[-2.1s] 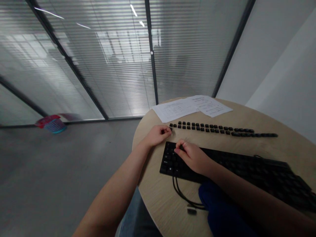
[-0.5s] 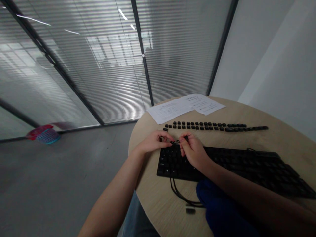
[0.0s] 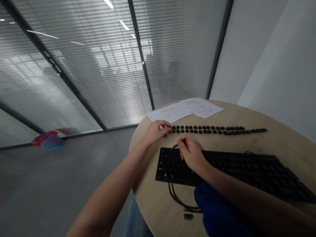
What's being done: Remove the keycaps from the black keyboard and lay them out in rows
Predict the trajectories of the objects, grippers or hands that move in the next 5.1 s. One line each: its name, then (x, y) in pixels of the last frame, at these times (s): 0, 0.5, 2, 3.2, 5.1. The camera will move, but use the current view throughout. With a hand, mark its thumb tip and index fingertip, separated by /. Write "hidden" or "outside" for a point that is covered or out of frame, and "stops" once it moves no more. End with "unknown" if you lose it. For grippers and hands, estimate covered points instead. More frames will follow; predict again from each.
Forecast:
wire keycap puller: (182, 142) (180, 145) (181, 142) (180, 154) hidden
left hand: (170, 130)/(170, 129) (170, 137)/(171, 136) (169, 138)/(171, 138) (165, 156)/(173, 156) (173, 138)/(174, 137)
right hand: (177, 141)/(178, 144) (175, 144)/(176, 146) (178, 142)/(178, 144) (175, 156)/(176, 158) unknown

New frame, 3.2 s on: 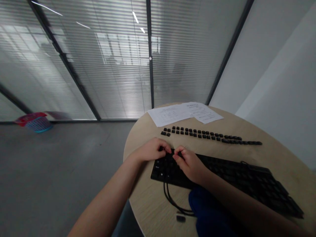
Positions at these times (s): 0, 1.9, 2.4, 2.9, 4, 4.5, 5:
wire keycap puller: (179, 154) hidden hidden (190, 140) (185, 154) (187, 150) (184, 156)
left hand: (163, 154)/(171, 156) (172, 137)/(173, 136) (170, 136)/(172, 135) (173, 134)/(175, 134) (174, 158)/(176, 159) stops

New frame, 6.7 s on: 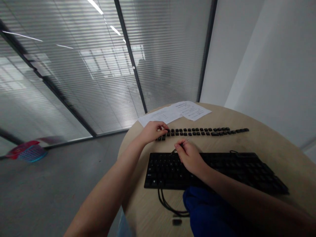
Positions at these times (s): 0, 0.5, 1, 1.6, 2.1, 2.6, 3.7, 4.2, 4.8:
wire keycap puller: (180, 147) (179, 148) (179, 148) (218, 111) (217, 115) (186, 147) (183, 159) (184, 161) (182, 171)
black keycap: (165, 130) (168, 138) (166, 138) (168, 139) stops
left hand: (166, 133)/(167, 132) (168, 141)/(170, 139) (167, 140)/(169, 139) (185, 157)/(187, 154) (186, 168)/(192, 165) unknown
right hand: (174, 145)/(176, 149) (174, 148)/(175, 152) (174, 149)/(175, 152) (221, 101)/(221, 111) (222, 104)/(221, 115) (183, 140)/(191, 146) (179, 158)/(182, 161) (177, 164)/(180, 167) (176, 175)/(179, 178)

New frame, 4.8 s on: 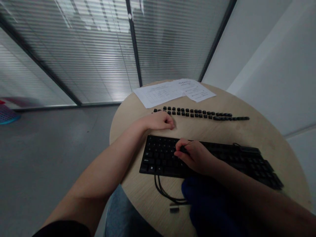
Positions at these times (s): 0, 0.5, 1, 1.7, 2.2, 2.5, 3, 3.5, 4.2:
wire keycap puller: (182, 149) (185, 142) (192, 132) (190, 131) (188, 134) (188, 134) (190, 133) (192, 138) (187, 148)
black keycap: hidden (172, 149) (178, 134) (171, 110) (170, 115) (169, 116) (171, 116) stops
left hand: (173, 128)/(169, 131) (173, 128)/(170, 131) (177, 136)/(176, 133) (172, 113)/(174, 110) (172, 117)/(173, 116) (171, 118)/(172, 117) (176, 115)/(176, 117) (183, 130)/(179, 133) (183, 131)/(180, 134)
right hand: (175, 153)/(178, 156) (181, 140)/(183, 145) (189, 129)/(189, 134) (184, 130)/(184, 134) (183, 132)/(183, 136) (183, 132)/(183, 135) (185, 131)/(185, 134) (184, 142)/(188, 145) (180, 153)/(182, 154)

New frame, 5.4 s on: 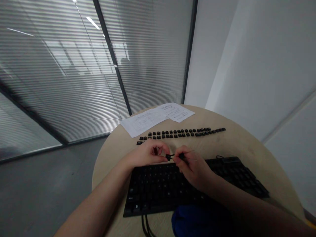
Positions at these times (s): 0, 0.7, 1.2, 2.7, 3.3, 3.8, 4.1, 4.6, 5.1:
wire keycap puller: (180, 156) (196, 161) (192, 170) (182, 167) (177, 167) (179, 172) (180, 166) (192, 157) (195, 148)
black keycap: (168, 157) (163, 131) (163, 141) stops
black keycap: hidden hidden hidden hidden hidden hidden (166, 174) (176, 159) (161, 133)
left hand: (168, 160)/(168, 157) (162, 132)/(167, 129) (164, 142)/(165, 142) (171, 167)/(175, 167) (172, 167)/(174, 167) (172, 167)/(175, 168) (172, 166)/(174, 168) (174, 162)/(176, 160) (162, 135)/(162, 134)
right hand: (174, 158)/(175, 162) (189, 163)/(188, 166) (188, 172)/(188, 173) (176, 165)/(180, 169) (171, 171)/(174, 173) (172, 177)/(175, 179) (176, 162)/(179, 168) (184, 158)/(186, 162) (186, 149)/(188, 153)

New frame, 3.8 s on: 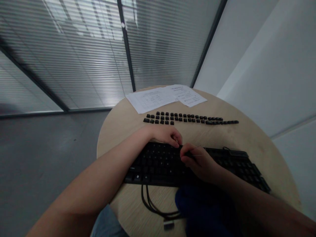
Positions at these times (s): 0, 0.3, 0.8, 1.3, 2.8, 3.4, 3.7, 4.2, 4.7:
wire keycap puller: (188, 154) (190, 149) (207, 141) (209, 133) (202, 138) (196, 147) (193, 147) (188, 157) (201, 141)
black keycap: hidden (174, 154) (190, 141) (176, 110) (177, 122) stops
left hand: (178, 148)/(181, 149) (178, 147)/(179, 149) (186, 144)/(187, 141) (176, 113)/(175, 112) (173, 119)/(172, 117) (189, 142)/(183, 145) (188, 141)/(182, 145) (192, 141)/(182, 144) (193, 134)/(186, 141)
right hand: (180, 157)/(182, 159) (187, 144)/(187, 150) (198, 141)/(200, 146) (199, 133)/(201, 137) (195, 138)/(194, 141) (188, 149)/(190, 153) (185, 150)/(188, 155) (181, 160)/(184, 162) (195, 139)/(196, 145)

